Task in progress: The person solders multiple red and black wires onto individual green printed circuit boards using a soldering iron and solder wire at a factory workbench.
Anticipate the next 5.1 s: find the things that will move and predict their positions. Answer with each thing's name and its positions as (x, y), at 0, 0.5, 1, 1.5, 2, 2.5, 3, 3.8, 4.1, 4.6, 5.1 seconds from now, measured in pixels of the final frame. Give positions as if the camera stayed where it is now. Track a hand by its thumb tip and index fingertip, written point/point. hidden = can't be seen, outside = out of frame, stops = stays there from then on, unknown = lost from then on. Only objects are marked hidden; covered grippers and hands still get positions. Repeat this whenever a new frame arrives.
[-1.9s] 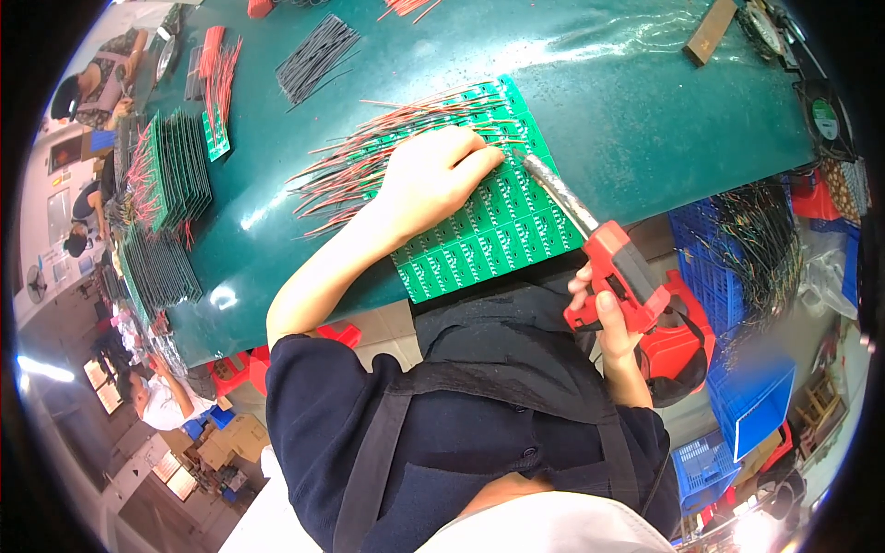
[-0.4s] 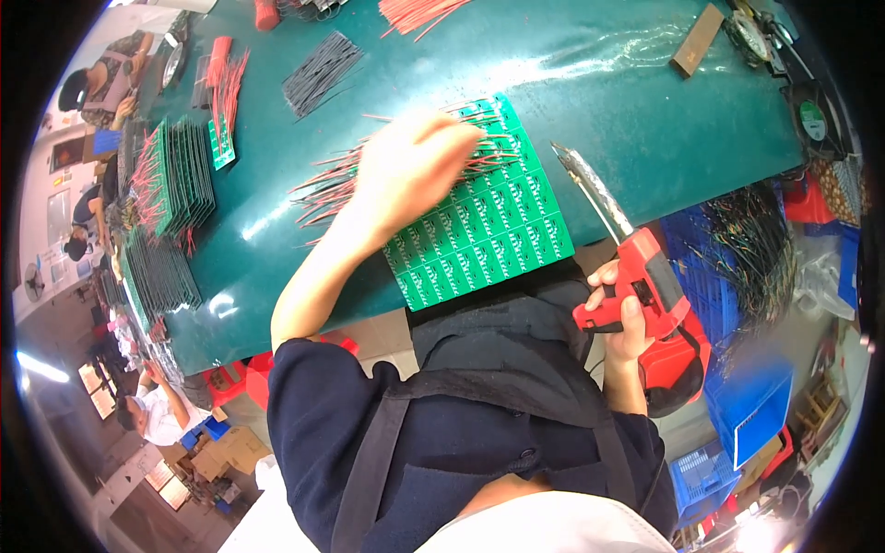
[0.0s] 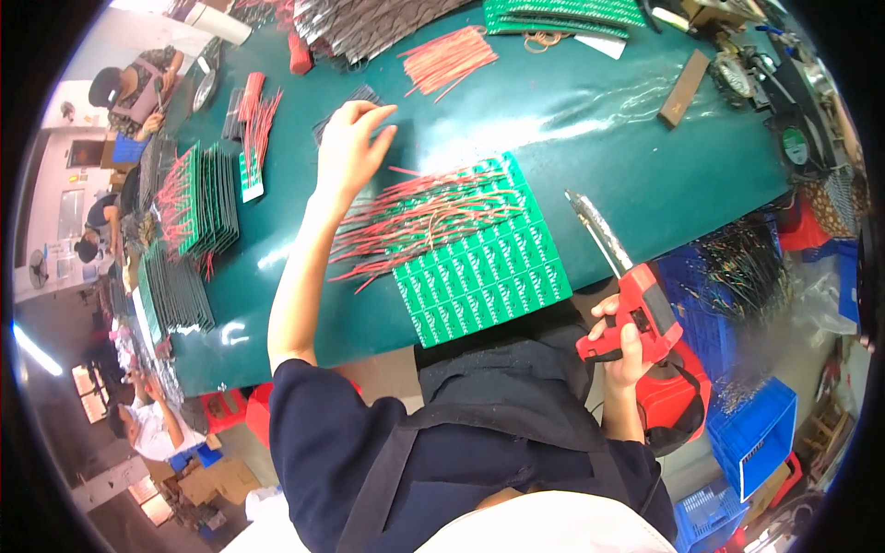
red soldering gun: (639, 288) (647, 298) (695, 283) (586, 293) (547, 296) (513, 329) (507, 332) (531, 334) (525, 335) (530, 336) (520, 338)
bunch of red wires: hidden hidden (438, 59) (305, 164) (373, 249) (400, 288) (400, 287) (411, 281) stops
left hand: (392, 125)/(392, 108) (472, 68)/(459, 60) (435, 58)/(430, 54) (335, 193)/(336, 190) (358, 255)/(362, 243) (390, 301)/(399, 288) (392, 301)/(399, 286) (401, 297)/(406, 283) (402, 293)/(408, 280) stops
right hand: (631, 327)/(622, 298) (635, 331)/(643, 296) (671, 330)/(702, 272) (576, 341)/(580, 295) (555, 338)/(536, 302) (513, 368)/(506, 330) (504, 369)/(499, 349) (523, 373)/(522, 327) (521, 372)/(520, 328) (523, 375)/(520, 323) (516, 373)/(514, 344)

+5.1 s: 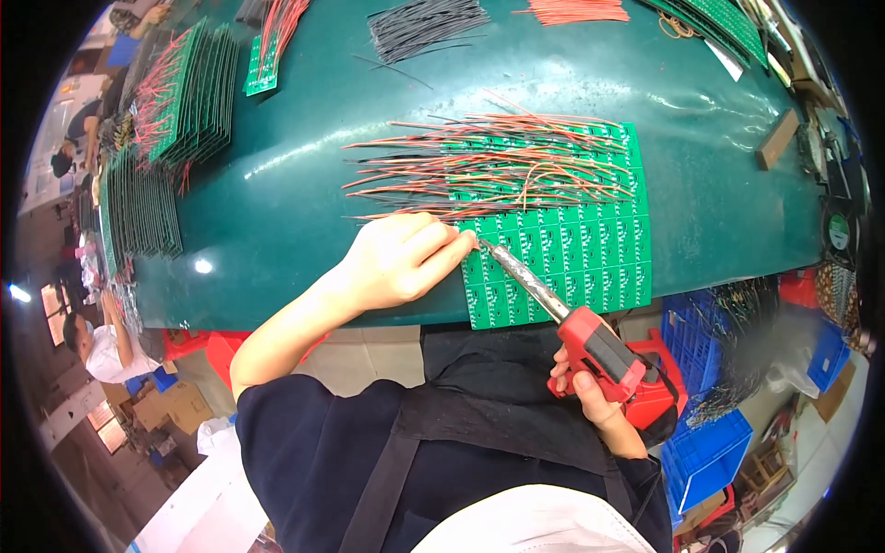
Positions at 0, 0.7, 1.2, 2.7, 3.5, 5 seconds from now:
red soldering gun: (582, 333) (621, 332) (622, 330) stops
bunch of red wires: (470, 238) (473, 242) (472, 244) (512, 237) (513, 238) (533, 232)
left hand: (455, 249)/(466, 238) (450, 250)/(464, 236) (448, 248)/(467, 233) (490, 245)/(505, 235) (496, 243)/(505, 237) (506, 237)/(531, 229)
right hand: (578, 375)/(567, 335) (615, 377)/(593, 337) (615, 378)/(600, 327) (618, 383)/(601, 337) (622, 381)/(608, 320) (620, 377)/(613, 317)

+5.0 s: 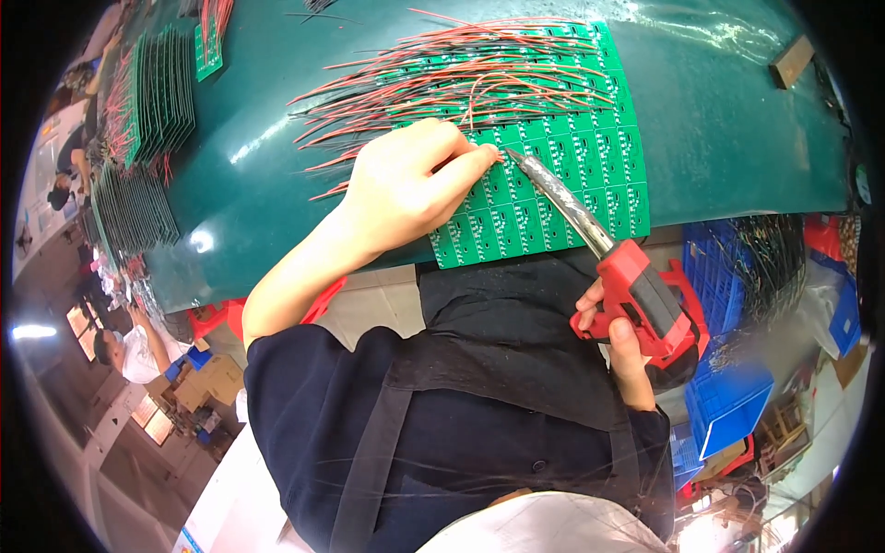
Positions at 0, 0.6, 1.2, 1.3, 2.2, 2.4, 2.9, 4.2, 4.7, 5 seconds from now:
red soldering gun: (625, 268) (643, 268) (633, 265) (631, 267) (648, 268) (644, 269) (667, 271) (682, 273) (671, 274) (695, 264)
bunch of red wires: (496, 155) (497, 156) (518, 149) (517, 149) (538, 144) (539, 144) (540, 142) (575, 131) (579, 136) hidden
left hand: (467, 164)/(491, 152) (463, 163)/(489, 153) (493, 159)/(510, 152) (492, 158)/(509, 151) (518, 151)/(529, 143) (519, 151)/(529, 143) (519, 148)/(534, 141) (562, 135)/(566, 130) (563, 138)/(572, 132) (567, 131)/(576, 123)
right hand: (613, 324)/(610, 250) (641, 326)/(612, 277) (632, 317)/(608, 280) (626, 320)/(605, 282) (635, 320)/(630, 256) (630, 320)/(629, 254) (662, 327)/(634, 279) (669, 325)/(648, 278) (661, 321)/(640, 283) (687, 317)/(662, 272)

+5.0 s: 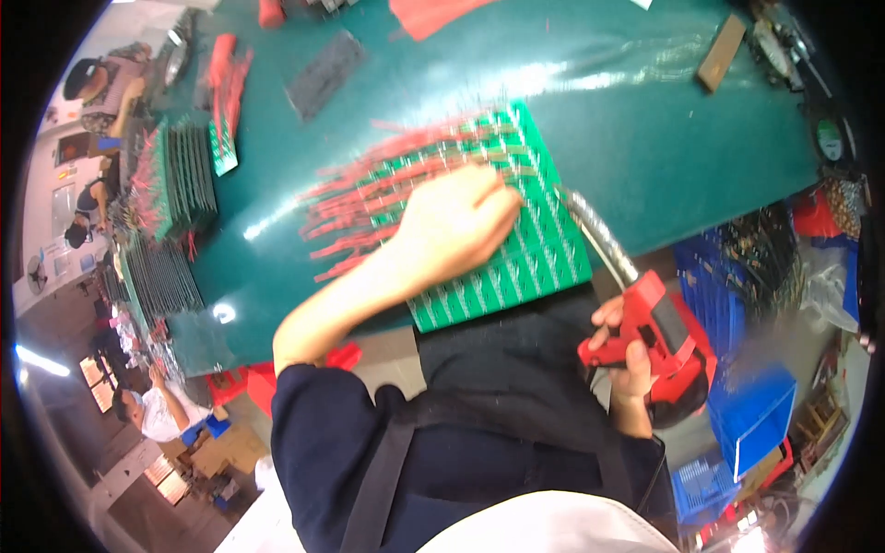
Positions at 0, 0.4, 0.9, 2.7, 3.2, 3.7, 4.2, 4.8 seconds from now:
red soldering gun: (646, 297) (689, 272) (665, 271) (645, 298) (655, 294) (633, 296) stops
few red wires: hidden hidden outside hidden (475, 183) (539, 191) stops
left hand: (510, 208)/(514, 201) (456, 47)/(450, 38) (447, 12)/(438, 13) unknown
right hand: (642, 346)/(619, 311) (675, 316)/(674, 269) (646, 303)/(655, 266) (634, 344)/(615, 309) (646, 341)/(625, 302) (626, 340)/(610, 312) stops

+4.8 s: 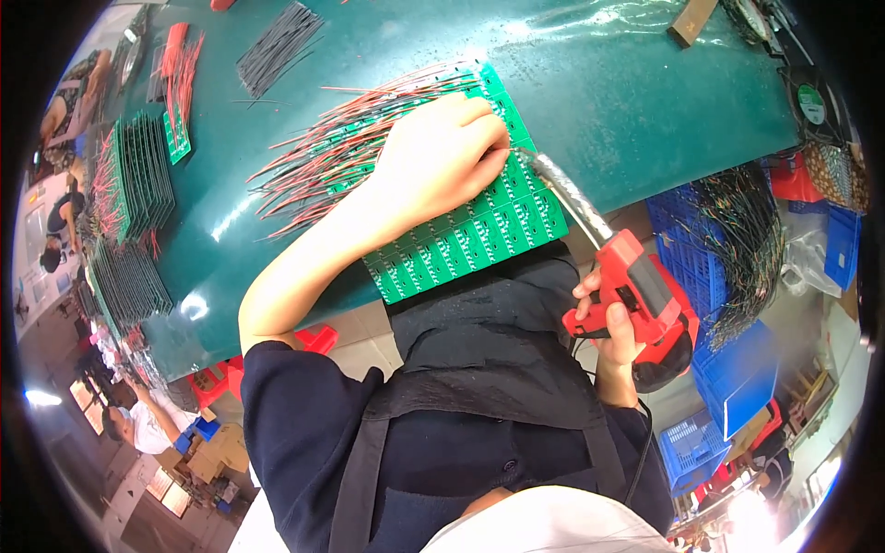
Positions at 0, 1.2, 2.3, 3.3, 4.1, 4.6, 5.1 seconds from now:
red soldering gun: (622, 257) (649, 237) (679, 204) (593, 220) (523, 264) (496, 289) (493, 286)
bunch of black wires: hidden hidden (290, 31) (234, 95) (313, 210) (354, 237) (356, 239)
left hand: (501, 152)/(492, 146) (267, 109)/(265, 100) (288, 50)/(282, 52) (261, 118)/(263, 115) (304, 232)/(308, 216) (339, 260)/(346, 240) (342, 260)/(345, 244)
right hand: (619, 304)/(599, 271) (646, 290)/(625, 241) (663, 260)/(673, 206) (585, 273)/(584, 219) (530, 319)/(507, 272) (497, 341)/(488, 287) (490, 341)/(484, 281)

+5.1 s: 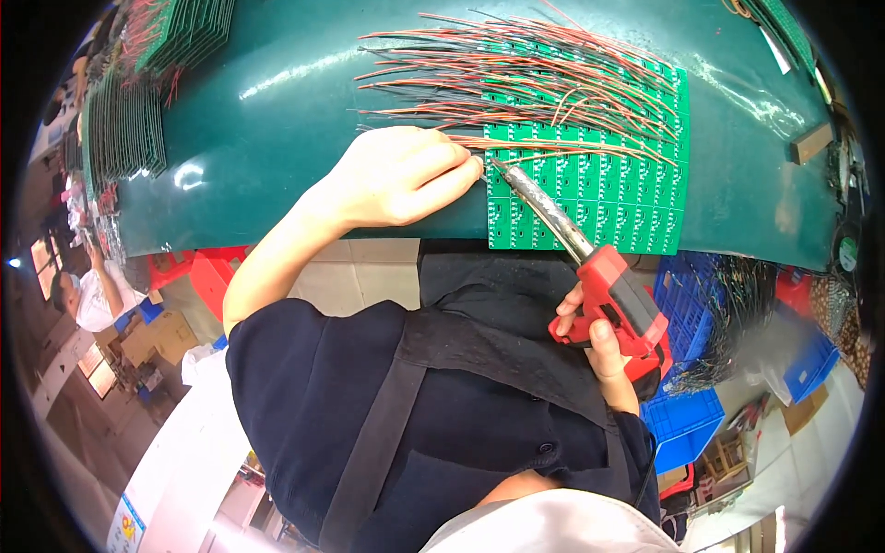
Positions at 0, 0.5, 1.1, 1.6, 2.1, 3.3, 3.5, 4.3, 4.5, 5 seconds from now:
red soldering gun: (604, 274) (599, 275) (640, 295) (614, 284) (626, 287) (635, 290) (629, 289) (646, 296) (636, 293) (653, 297)
bunch of black wires: (484, 163) (486, 165) (486, 171) (508, 166) (508, 165) (530, 165) (530, 165) (546, 171) stops
left hand: (450, 178)/(470, 162) (451, 179)/(473, 165) (451, 183)/(473, 167) (473, 180)/(499, 162) (471, 181)/(496, 164) (495, 179)/(522, 165) (493, 178)/(520, 166) (511, 177)/(539, 171) stops
right hand: (593, 326)/(585, 262) (588, 325)/(589, 259) (632, 347)/(604, 302) (603, 333)/(599, 267) (613, 338)/(599, 280) (619, 340)/(610, 280) (616, 338)/(607, 282) (632, 345)/(621, 286) (622, 340)/(618, 278) (637, 345)/(624, 288)

